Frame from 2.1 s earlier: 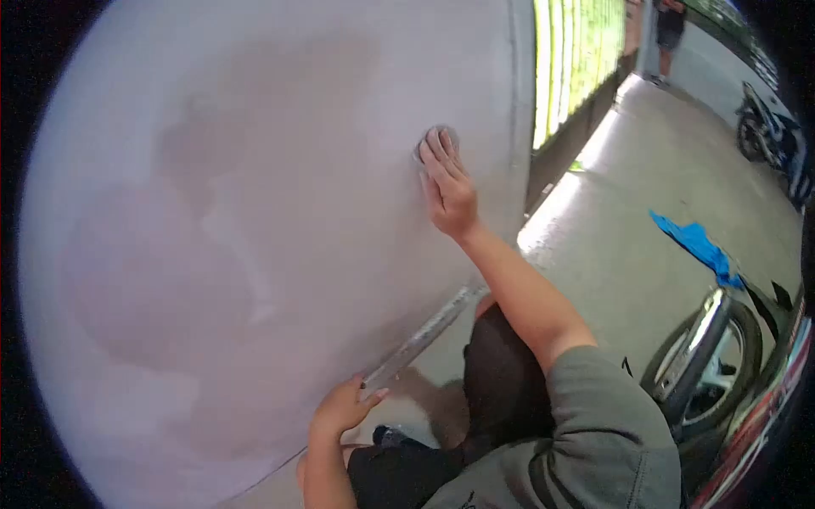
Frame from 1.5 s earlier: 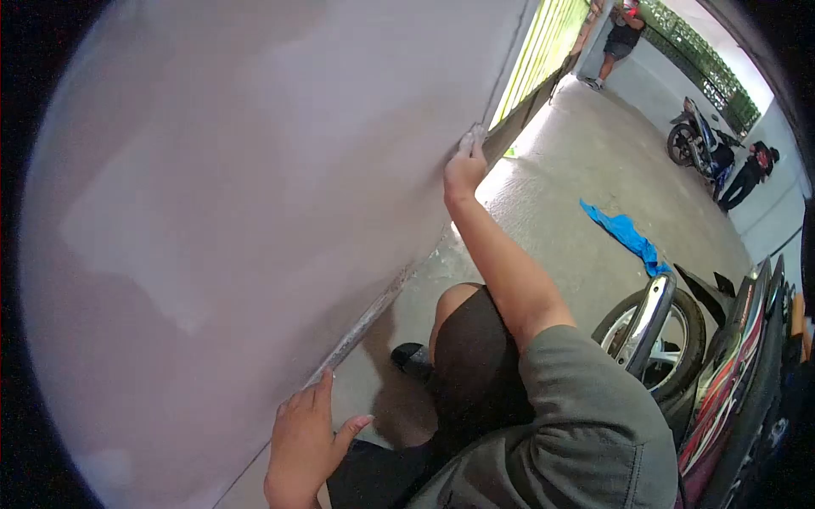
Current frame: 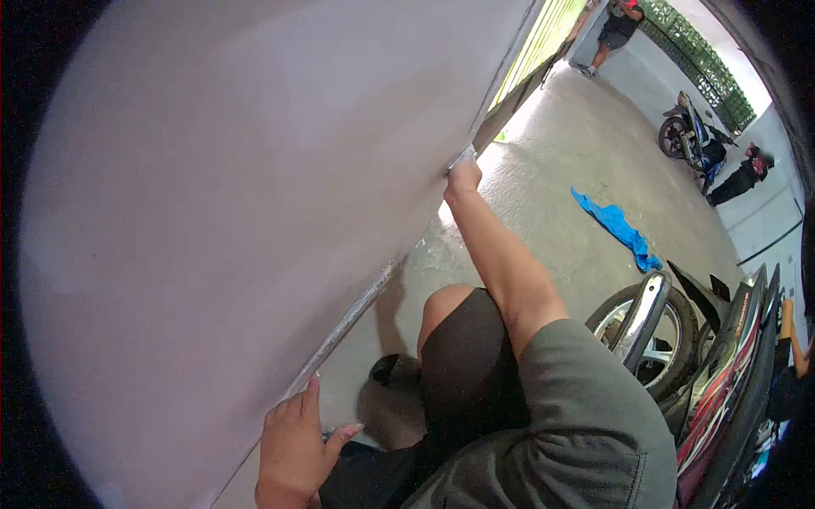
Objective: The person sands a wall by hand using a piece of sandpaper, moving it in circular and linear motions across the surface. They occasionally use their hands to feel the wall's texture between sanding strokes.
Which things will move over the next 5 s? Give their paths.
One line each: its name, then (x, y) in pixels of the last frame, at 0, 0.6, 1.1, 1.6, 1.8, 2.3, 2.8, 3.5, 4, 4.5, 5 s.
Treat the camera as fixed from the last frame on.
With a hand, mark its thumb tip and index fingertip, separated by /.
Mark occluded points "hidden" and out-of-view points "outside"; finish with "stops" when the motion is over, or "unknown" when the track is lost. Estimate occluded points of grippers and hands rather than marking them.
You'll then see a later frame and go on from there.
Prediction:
round gray sandpaper piece: (462, 158) (473, 100) (482, 151) (476, 133) (477, 135) (478, 144) (478, 143) (477, 143) (473, 144) (474, 137) (471, 145)
left hand: (357, 431)/(308, 383) (340, 438)/(290, 403) (338, 447)/(290, 413) (355, 440)/(309, 395) (360, 435)/(316, 390) (368, 427)/(327, 394) (362, 433)/(321, 392) (370, 453)/(328, 416) (375, 471)/(335, 433) (370, 453)/(330, 414) (375, 439)/(337, 404)
right hand: (469, 147)/(456, 146) (467, 108)/(469, 89) (475, 146)/(473, 138) (476, 131)/(476, 122) (480, 133)/(478, 123) (482, 136)/(473, 132) (482, 135)/(469, 134) (481, 137)/(470, 137) (477, 137)/(469, 136) (475, 135)/(471, 132) (469, 142)/(461, 148)

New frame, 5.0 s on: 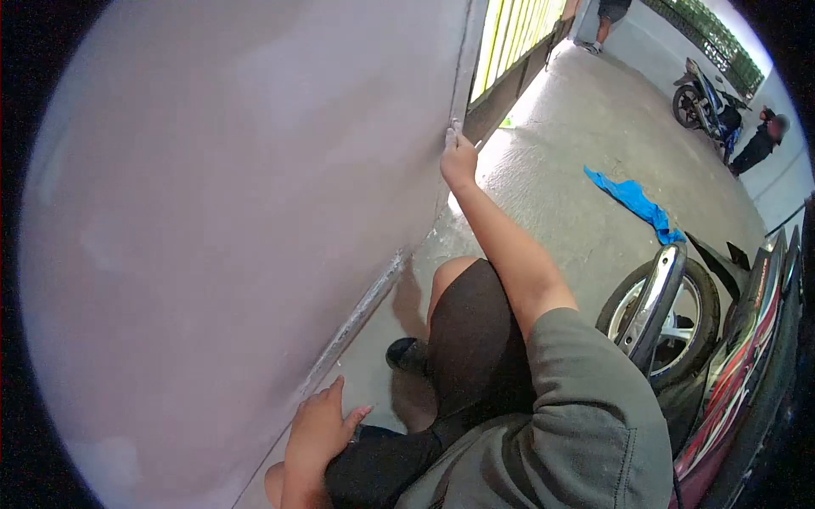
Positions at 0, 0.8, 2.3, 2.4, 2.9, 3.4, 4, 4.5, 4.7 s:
round gray sandpaper piece: (453, 132) (455, 126) (451, 131) (453, 132) (451, 137) (464, 120) (461, 115) (457, 126) (452, 133)
right hand: (450, 129)/(446, 137) (455, 120)/(454, 118) (448, 126)/(445, 133) (449, 126)/(446, 129) (448, 129)/(449, 124) (462, 114)/(463, 109) (458, 107)/(461, 104) (456, 121)/(457, 118) (453, 130)/(458, 126)

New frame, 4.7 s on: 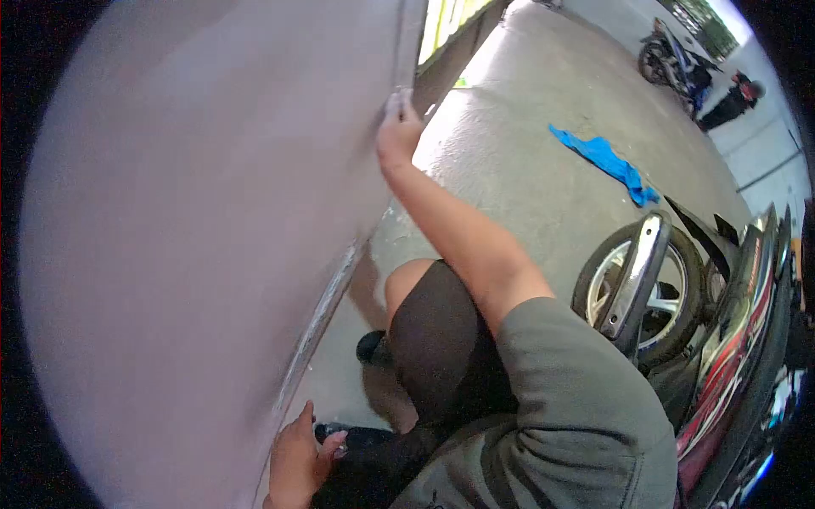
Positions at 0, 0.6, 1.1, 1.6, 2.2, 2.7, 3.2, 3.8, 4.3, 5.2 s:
round gray sandpaper piece: (399, 103) (394, 126) (409, 73) (407, 89) (406, 98) (394, 135) (392, 123) (404, 113) (398, 136) (392, 167)
left hand: (345, 441)/(310, 405) (344, 452)/(307, 420) (337, 487)/(293, 456) (339, 489)/(289, 454) (345, 451)/(305, 420) (355, 450)/(319, 423) (353, 460)/(315, 437) (347, 448)/(316, 423) (352, 446)/(314, 424) (353, 444)/(321, 421)
right hand: (399, 100)/(405, 94) (391, 125)/(385, 133) (411, 73)/(401, 69) (405, 83)/(399, 85) (409, 87)/(399, 96) (398, 123)/(385, 131) (401, 107)/(381, 122) (404, 113)/(396, 114) (402, 121)/(393, 122) (396, 148)/(386, 148)

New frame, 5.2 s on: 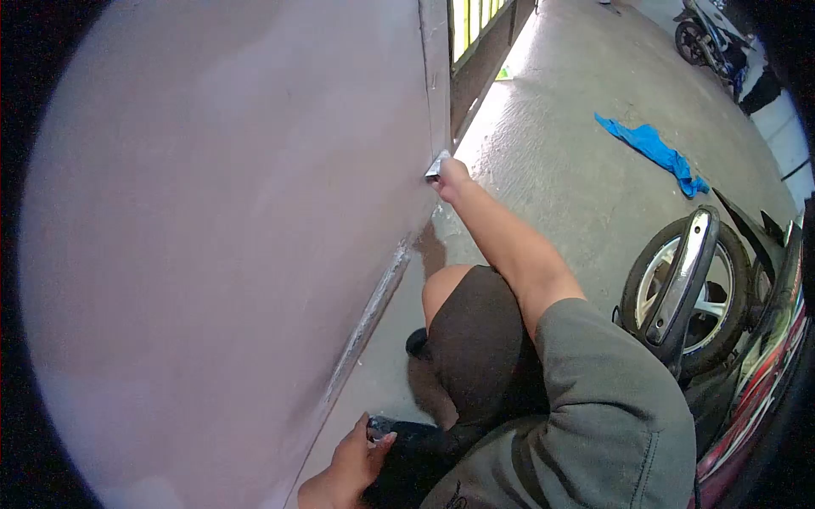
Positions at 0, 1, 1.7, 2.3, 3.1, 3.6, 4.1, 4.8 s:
round gray sandpaper piece: (437, 167) (445, 136) (454, 151) (326, 106) (64, 388) hidden hidden outside
left hand: (391, 440)/(363, 417) (395, 441)/(361, 417) (388, 438)/(357, 416) (383, 444)/(350, 422) (383, 418)/(357, 401) (351, 413)/(344, 400) (391, 412)/(361, 395) (397, 410)/(370, 394)
right hand: (439, 148)/(429, 149) (446, 140)/(441, 146) (462, 140)/(458, 144) (311, 134)/(303, 87) (103, 408)/(63, 391) unknown

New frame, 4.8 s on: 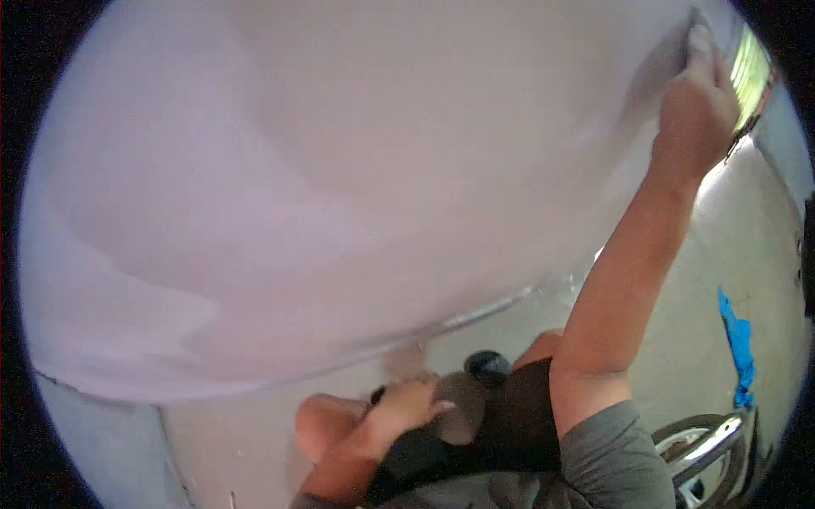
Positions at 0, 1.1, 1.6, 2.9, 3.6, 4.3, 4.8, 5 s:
round gray sandpaper piece: (699, 34) (662, 168) (669, 177) (655, 143) (637, 113) (629, 157) (660, 176) (648, 160)
left hand: (450, 408)/(436, 380) (430, 403)/(411, 377) stops
right hand: (702, 38)/(700, 28) (659, 162)/(667, 149) (663, 158)/(674, 145) (642, 153)/(672, 128) (609, 125)/(635, 83) (606, 170)/(633, 137) (634, 165)/(656, 142) (641, 167)/(663, 145)

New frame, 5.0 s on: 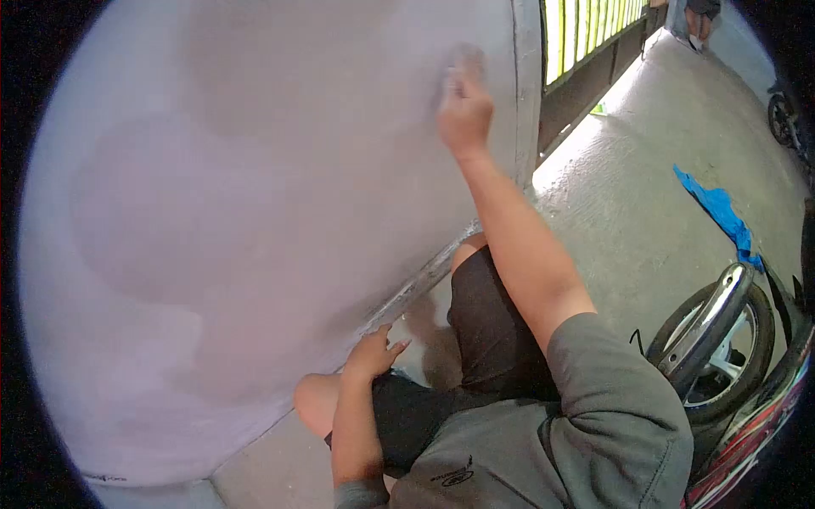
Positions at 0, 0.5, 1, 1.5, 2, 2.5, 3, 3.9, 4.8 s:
round gray sandpaper piece: (465, 66) (469, 58) (492, 60) (488, 65) (384, 84) (385, 84) (427, 78) (439, 70) (366, 110)
right hand: (460, 74)/(473, 49) (459, 66)/(460, 41) (491, 65)/(495, 54) (478, 70)/(482, 52) (378, 113)/(368, 81) (391, 107)/(380, 76) (419, 86)/(420, 60) (424, 83)/(425, 62) (362, 124)/(349, 100)

